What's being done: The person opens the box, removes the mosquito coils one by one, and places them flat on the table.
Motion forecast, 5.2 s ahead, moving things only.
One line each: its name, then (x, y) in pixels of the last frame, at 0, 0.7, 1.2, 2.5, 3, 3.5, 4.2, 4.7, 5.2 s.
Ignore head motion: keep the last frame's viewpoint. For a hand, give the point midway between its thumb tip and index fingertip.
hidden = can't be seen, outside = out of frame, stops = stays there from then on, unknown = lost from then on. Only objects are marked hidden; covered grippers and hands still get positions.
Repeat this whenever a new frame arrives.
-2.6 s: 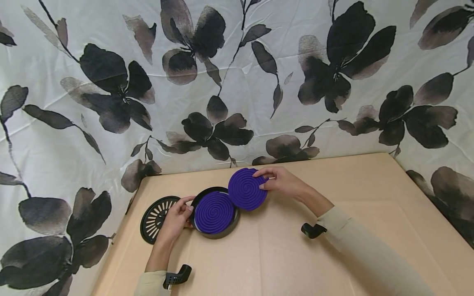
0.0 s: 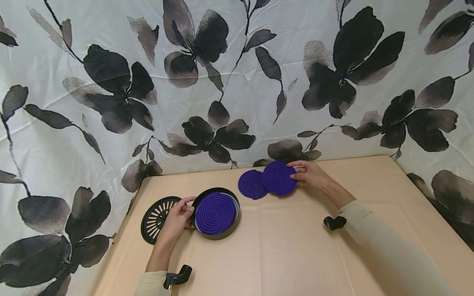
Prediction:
purple mosquito coil: (280, 178) (286, 177) (289, 184) (288, 183) (292, 182) stops
left hand: (192, 203) (192, 203) (189, 206) (190, 205) (190, 205) (190, 212) (190, 213) (193, 208) (194, 208)
right hand: (289, 172) (295, 170) (299, 177) (297, 175) (287, 174) (275, 182) (261, 194) (254, 193) (247, 198)

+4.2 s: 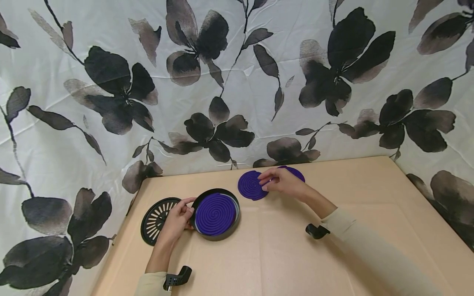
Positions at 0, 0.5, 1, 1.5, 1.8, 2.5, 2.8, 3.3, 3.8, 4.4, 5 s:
right hand: (261, 185) (253, 184) (247, 189) (237, 196) (234, 201) (229, 202) (229, 200) (228, 197) (226, 204) (227, 204) (230, 204)

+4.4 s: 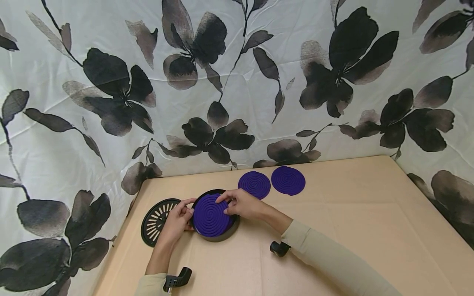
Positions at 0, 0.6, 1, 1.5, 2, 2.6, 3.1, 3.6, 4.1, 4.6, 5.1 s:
purple mosquito coil: (212, 215) (216, 214) (216, 212) (219, 208) (228, 203) (242, 199) (250, 197) (259, 195) (268, 193) (280, 187) (290, 184)
right hand: (219, 209) (222, 209) (223, 207) (226, 202) (237, 197) (252, 194) (260, 192) (268, 189) (277, 186) (289, 181) (300, 178)

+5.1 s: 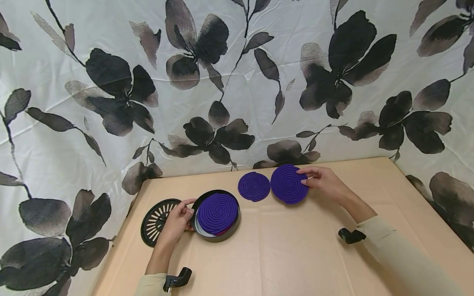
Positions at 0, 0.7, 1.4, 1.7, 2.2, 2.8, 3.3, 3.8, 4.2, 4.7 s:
purple mosquito coil: (290, 184) (301, 179) (315, 171) (320, 170) (322, 171) (322, 172) (322, 176) stops
right hand: (299, 178) (312, 173) (326, 166) (331, 165) (332, 165) (335, 166) (333, 166) (316, 164) (302, 165) (286, 171)

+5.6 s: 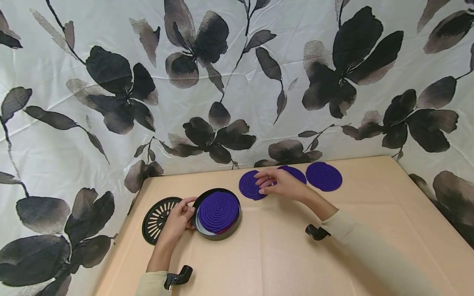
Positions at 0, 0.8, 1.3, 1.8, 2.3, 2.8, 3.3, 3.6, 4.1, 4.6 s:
right hand: (256, 186) (231, 197) (222, 202) (216, 204) (215, 205) (214, 200) (214, 197) (213, 201) (213, 209) (217, 203)

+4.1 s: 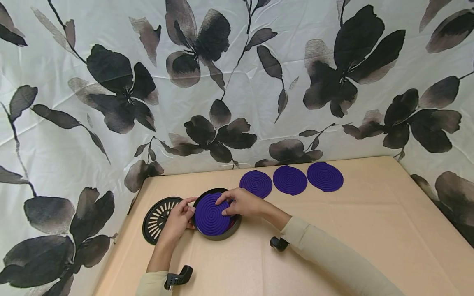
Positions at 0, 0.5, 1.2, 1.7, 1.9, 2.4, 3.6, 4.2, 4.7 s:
purple mosquito coil: (213, 214) (216, 209) (228, 200) (240, 193) (245, 192) (256, 186) (288, 180) (304, 180) (314, 176)
right hand: (217, 211) (221, 205) (236, 195) (249, 187) (253, 186) (265, 181) (297, 175) (314, 174) (324, 171)

